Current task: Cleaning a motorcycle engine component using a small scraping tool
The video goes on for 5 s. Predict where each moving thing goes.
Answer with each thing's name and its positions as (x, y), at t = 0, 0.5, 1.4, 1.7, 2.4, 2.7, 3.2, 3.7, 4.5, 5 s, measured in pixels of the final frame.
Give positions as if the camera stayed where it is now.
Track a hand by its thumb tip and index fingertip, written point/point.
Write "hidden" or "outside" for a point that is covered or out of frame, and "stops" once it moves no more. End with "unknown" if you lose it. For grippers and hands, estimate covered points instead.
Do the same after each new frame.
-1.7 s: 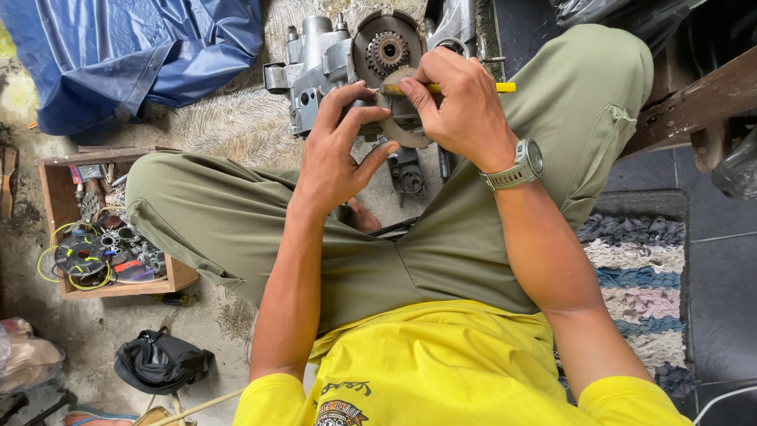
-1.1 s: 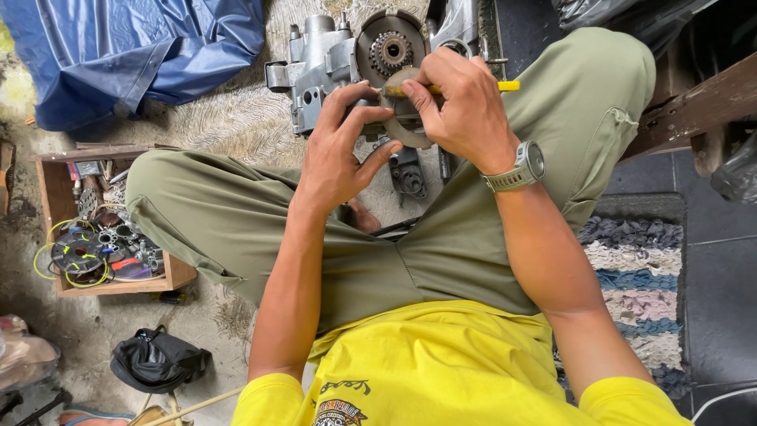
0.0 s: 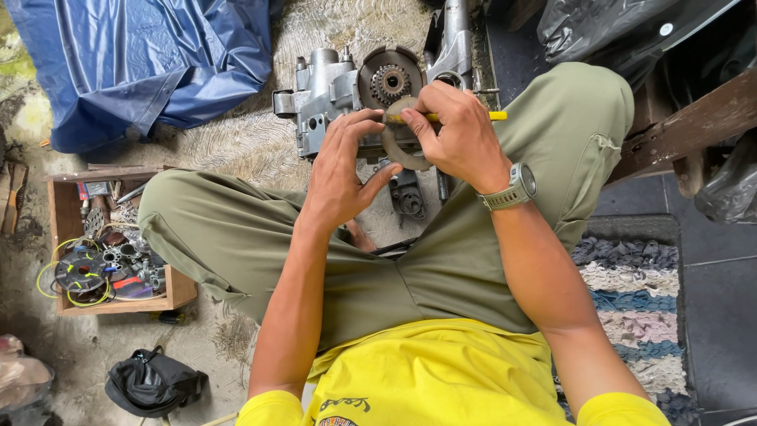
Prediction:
yellow-handled scraper knife: (446, 117) (445, 117) (451, 109) (448, 103) (437, 94) stops
left hand: (402, 166)/(382, 129) (403, 164)/(379, 124) (395, 170)/(401, 106) (393, 167)/(401, 94) (400, 168)/(403, 88) (403, 168)/(401, 84) stops
right hand: (406, 110)/(426, 121) (405, 110)/(420, 121) (409, 111)/(418, 120) (404, 111)/(418, 115) (398, 106)/(412, 111) (400, 108)/(412, 109) (396, 116)/(412, 117) (394, 110)/(416, 113) (395, 111)/(417, 114) (396, 117)/(418, 120)

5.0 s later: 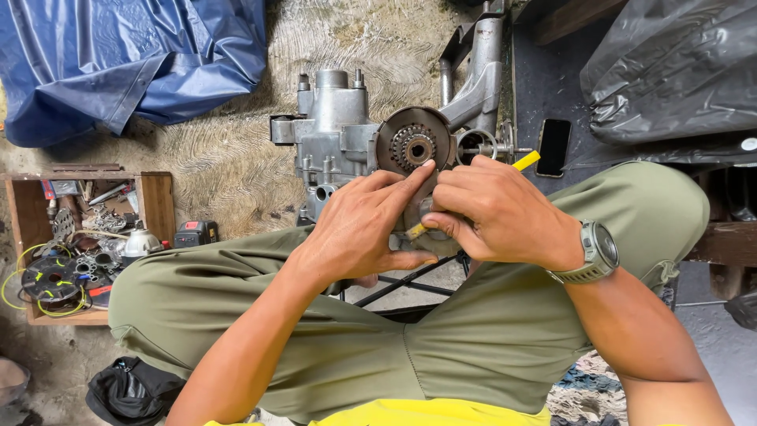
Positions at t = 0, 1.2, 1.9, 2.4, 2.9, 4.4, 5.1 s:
yellow-handled scraper knife: (473, 194) (472, 195) (477, 197) (482, 196) (485, 194) (503, 171) (506, 170)
right hand: (425, 217)/(449, 218) (425, 216)/(446, 218) (428, 223)/(447, 223) (436, 220)/(455, 220) (437, 220)/(459, 219) (445, 190)/(478, 191) (447, 187)/(479, 188)

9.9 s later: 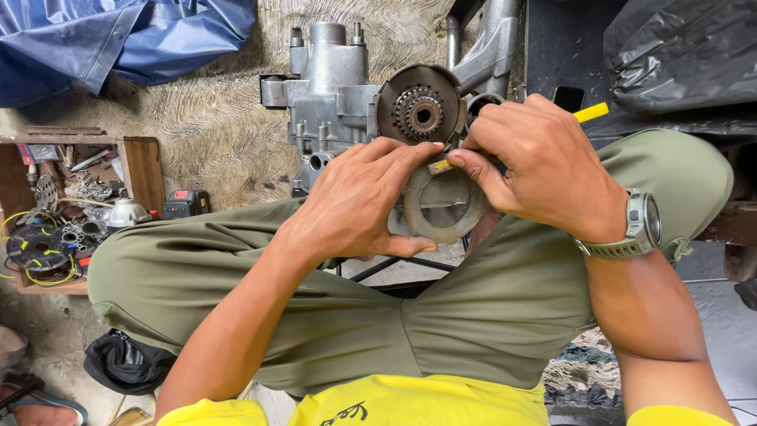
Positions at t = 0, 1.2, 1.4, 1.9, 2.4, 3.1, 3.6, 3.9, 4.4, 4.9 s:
yellow-handled scraper knife: (518, 138) (511, 143) (509, 145) (507, 147) (507, 148) (508, 148) (506, 150) (504, 152) stops
right hand: (452, 152)/(485, 158) (445, 160)/(476, 161) (444, 165)/(473, 163) (441, 168)/(473, 166) (441, 170)/(475, 169) (442, 169)/(475, 168) (440, 174)/(473, 171) (439, 178)/(469, 172) stops

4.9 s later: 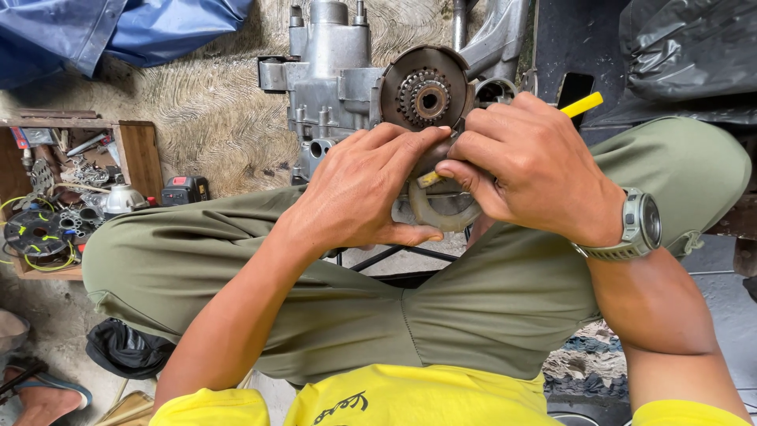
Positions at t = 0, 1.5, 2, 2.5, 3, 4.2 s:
right hand: (439, 163)/(476, 162) (436, 171)/(462, 166) (436, 166)/(459, 163) (440, 158)/(462, 160) (434, 165)/(456, 165) (440, 154)/(459, 155)

